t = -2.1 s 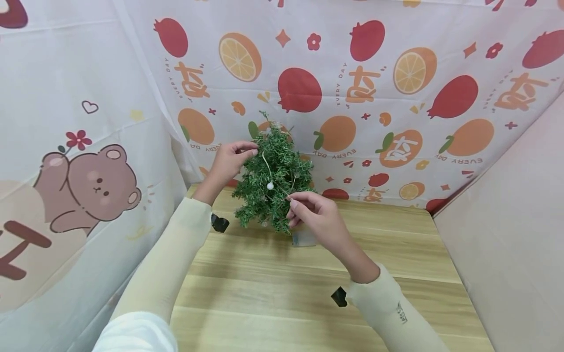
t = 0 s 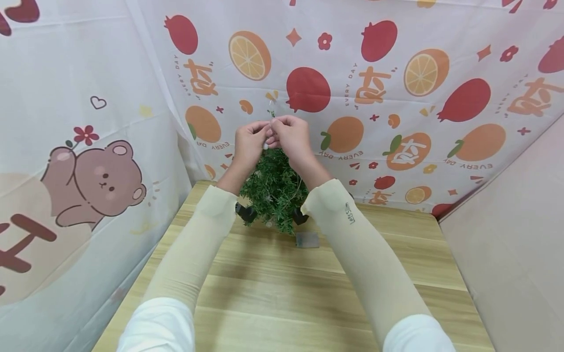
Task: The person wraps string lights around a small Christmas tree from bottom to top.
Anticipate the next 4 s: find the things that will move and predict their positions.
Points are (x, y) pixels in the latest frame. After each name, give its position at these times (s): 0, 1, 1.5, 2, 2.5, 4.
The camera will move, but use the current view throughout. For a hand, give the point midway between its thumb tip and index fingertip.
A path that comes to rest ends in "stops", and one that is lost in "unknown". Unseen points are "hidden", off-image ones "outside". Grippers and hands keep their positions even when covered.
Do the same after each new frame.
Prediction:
string lights with white bulbs: (266, 145) (260, 128) (262, 124) (265, 119) (273, 124) (280, 167)
left hand: (259, 123) (246, 121) (249, 116) (250, 113) (255, 123) (258, 147)
right hand: (254, 120) (246, 119) (246, 121) (245, 120) (254, 128) (281, 146)

